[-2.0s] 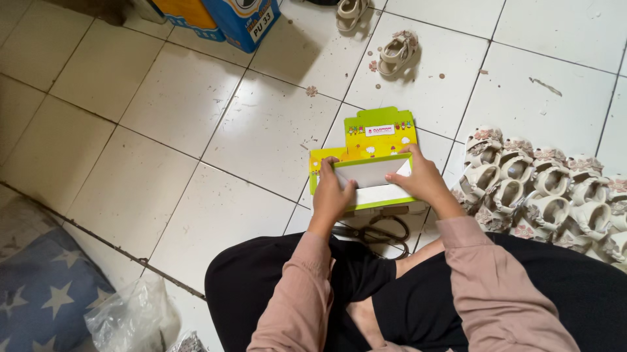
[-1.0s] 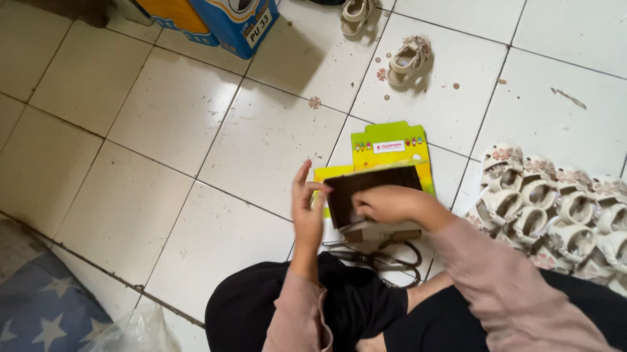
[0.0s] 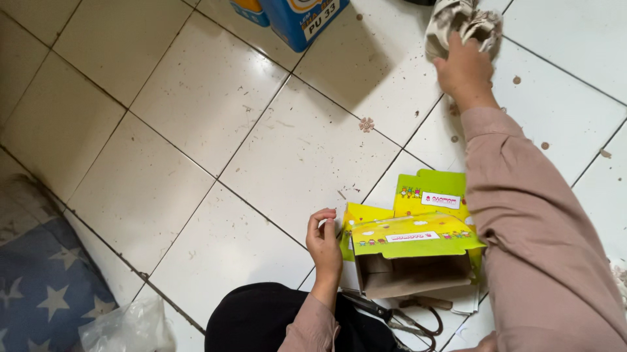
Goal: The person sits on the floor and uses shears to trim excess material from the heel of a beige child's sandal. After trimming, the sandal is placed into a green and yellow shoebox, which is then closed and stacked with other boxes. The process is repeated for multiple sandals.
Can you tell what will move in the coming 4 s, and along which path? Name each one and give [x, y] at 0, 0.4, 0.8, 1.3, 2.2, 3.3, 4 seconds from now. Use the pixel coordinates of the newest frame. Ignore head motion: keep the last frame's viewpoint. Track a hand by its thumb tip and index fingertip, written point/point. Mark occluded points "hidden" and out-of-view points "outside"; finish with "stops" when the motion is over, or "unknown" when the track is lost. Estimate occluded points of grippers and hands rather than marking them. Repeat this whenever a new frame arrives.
green and yellow shoebox: [413, 260] [413, 260] [384, 244] [418, 323] stops
beige child's sandal: [483, 34] [522, 149] [495, 317] outside outside outside outside
beige child's sandal: [448, 25] [496, 138] [467, 339] outside stops
large metal shears: [394, 317] [394, 317] [394, 317] [394, 317] [393, 342] outside outside
left hand: [329, 220]/[333, 217] [342, 232]/[347, 228] [318, 280]/[321, 276] outside outside outside outside
right hand: [436, 61]/[447, 37] [530, 159]/[538, 154] [475, 342]/[487, 331] outside outside outside outside

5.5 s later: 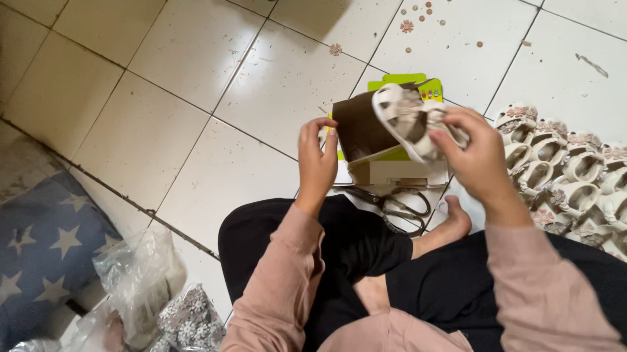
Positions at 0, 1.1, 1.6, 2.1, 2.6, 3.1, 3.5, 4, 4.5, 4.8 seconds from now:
green and yellow shoebox: [370, 129] [371, 136] [388, 140] [387, 143] [383, 146] [379, 147] [379, 144] [380, 147] [388, 144] [386, 142]
beige child's sandal: [413, 122] [381, 125] [381, 125] [381, 125] [381, 125] [381, 125] [381, 125] [381, 125] hidden hidden
beige child's sandal: hidden [436, 126] [489, 104] [378, 144] [383, 149] [383, 149] [383, 149] [383, 149] hidden hidden
left hand: [343, 137]/[338, 124] [342, 135]/[340, 106] [360, 158]/[345, 106] [354, 155]/[344, 106] [343, 149]/[339, 126] [356, 153]/[350, 116] [356, 154]/[349, 116] [358, 166]/[356, 154] [362, 177]/[368, 148] [382, 173]/[372, 140]
right hand: [429, 134]/[437, 119] [449, 121]/[450, 123] [516, 99]/[484, 85] [399, 152]/[372, 135] [428, 144]/[431, 125] [421, 149]/[431, 116] [417, 150]/[420, 121] [417, 165]/[423, 121] [412, 187]/[420, 136] [400, 174]/[404, 126]

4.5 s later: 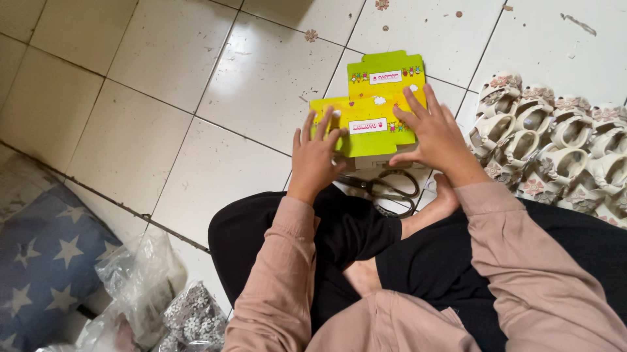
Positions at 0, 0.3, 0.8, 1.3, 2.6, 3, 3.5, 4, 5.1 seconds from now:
green and yellow shoebox: [372, 125] [369, 124] [364, 124] [369, 126] outside outside hidden hidden hidden
green and yellow shoebox: [386, 82] [386, 82] [386, 82] [386, 82] [386, 82] [386, 82] [386, 82] [421, 111] [407, 79]
left hand: [341, 159]/[344, 130] [360, 153]/[348, 122] [358, 159]/[355, 124] [361, 172]/[343, 135] [338, 150]/[322, 123] [340, 151]/[322, 125] [365, 162]/[352, 143] [376, 152]/[351, 130] [400, 152]/[388, 120]
right hand: [392, 165]/[396, 114] [379, 153]/[378, 105] [384, 157]/[356, 116] [368, 170]/[378, 147] outside outside [468, 151]/[479, 120] [460, 138]/[470, 131] [471, 126]/[474, 110]

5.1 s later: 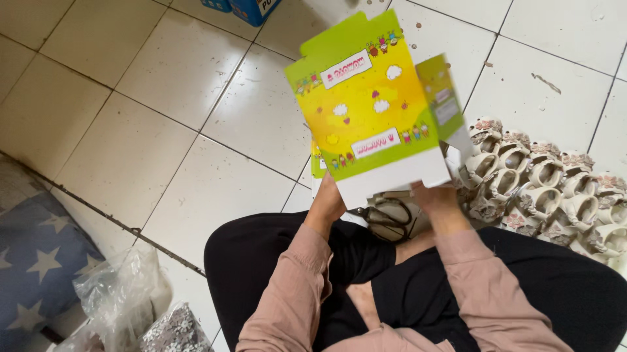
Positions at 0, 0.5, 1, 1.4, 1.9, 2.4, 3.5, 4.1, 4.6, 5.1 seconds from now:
green and yellow shoebox: [370, 115] [368, 131] [371, 156] [375, 160] [376, 165] [377, 160] [362, 148] [358, 155] stops
beige child's sandal: [605, 247] [605, 247] [605, 247] [605, 247] [605, 247] [605, 247] [605, 247] [605, 247] outside outside
left hand: [357, 176]/[350, 148] [360, 203]/[315, 140] [339, 162]/[318, 130] [361, 154]/[334, 136] [345, 146]/[339, 141] [337, 151]/[336, 150] [353, 162]/[337, 126] [343, 157]/[346, 144] [358, 155]/[361, 147] [359, 156]/[364, 148]
right hand: [418, 157]/[421, 144] [394, 102]/[379, 95] [411, 106]/[400, 85] [392, 149]/[387, 115] [397, 136]/[391, 136] [402, 165]/[411, 147] [543, 166]/[544, 164] outside [618, 234]/outside outside

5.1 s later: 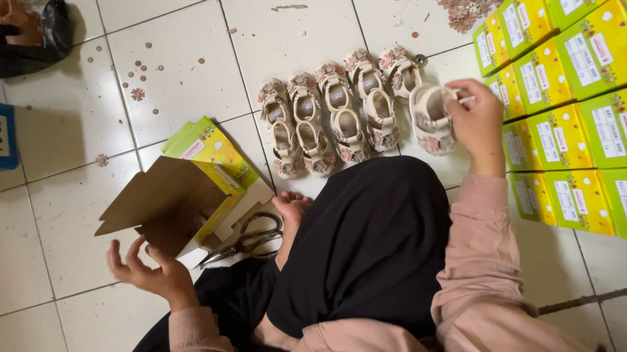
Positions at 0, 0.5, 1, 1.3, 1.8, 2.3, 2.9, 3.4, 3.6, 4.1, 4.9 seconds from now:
large metal shears: [241, 245] [241, 245] [241, 245] [241, 245] [241, 245] [241, 245] [241, 245] [241, 245] [241, 245] [285, 263] [250, 260]
beige child's sandal: [432, 119] [297, 150] [292, 181] [233, 228] [227, 283] [182, 281] [171, 293] [178, 287] [171, 302] [162, 333] outside
beige child's sandal: [381, 120] [381, 120] [376, 114] [260, 208] [214, 234] [213, 255] [197, 261] [202, 258] [205, 255] [191, 280] outside
left hand: [149, 248]/[145, 238] [272, 150]/[281, 129] [265, 180]/[292, 164] [205, 229]/[232, 199] [163, 298]/[191, 235] [161, 294]/[183, 256] [153, 305]/[172, 268] [161, 300]/[179, 263] [163, 320]/[184, 278] [160, 351]/[167, 307] outside
right hand: [449, 102]/[448, 86] [369, 98]/[368, 88] [372, 132]/[387, 119] [249, 231]/[272, 219] [232, 265]/[216, 261] [209, 293]/[197, 248] [208, 290]/[190, 263] [209, 291]/[191, 263] [230, 261]/[212, 237] [260, 250]/[252, 239] [216, 331]/[206, 286]

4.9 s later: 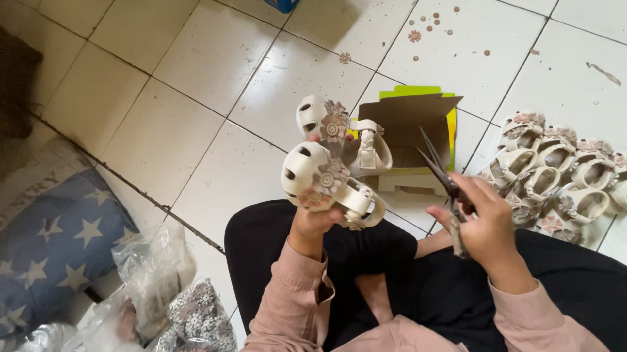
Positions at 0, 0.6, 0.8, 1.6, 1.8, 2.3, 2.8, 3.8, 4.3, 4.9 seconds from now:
large metal shears: [452, 192] [433, 187] [429, 187] [432, 193] [434, 192] [426, 195] [421, 195] [443, 180] [410, 175] [410, 175]
beige child's sandal: [331, 186] [352, 192] [351, 193] [352, 198] [348, 195] [350, 199] [345, 197] [328, 172] [353, 189] [371, 197]
beige child's sandal: [343, 132] [346, 132] [343, 134] [344, 139] [342, 139] [341, 142] [338, 143] [371, 159] [389, 153] [381, 143]
left hand: [339, 214]/[319, 140] [368, 222]/[341, 146] [371, 219]/[339, 150] [368, 228]/[340, 158] [365, 221]/[338, 151] [367, 227]/[335, 159] [361, 227]/[333, 157] [294, 153]/[343, 134] [324, 179]/[364, 154] [374, 220]/[372, 178]
right hand: [425, 212]/[449, 175] [417, 202]/[439, 170] [414, 205]/[435, 170] [416, 207]/[435, 178] [418, 210]/[438, 178] [414, 207]/[432, 180] [412, 204]/[431, 181] [438, 189]/[451, 179] [402, 184]/[410, 173] [397, 146]/[399, 137]

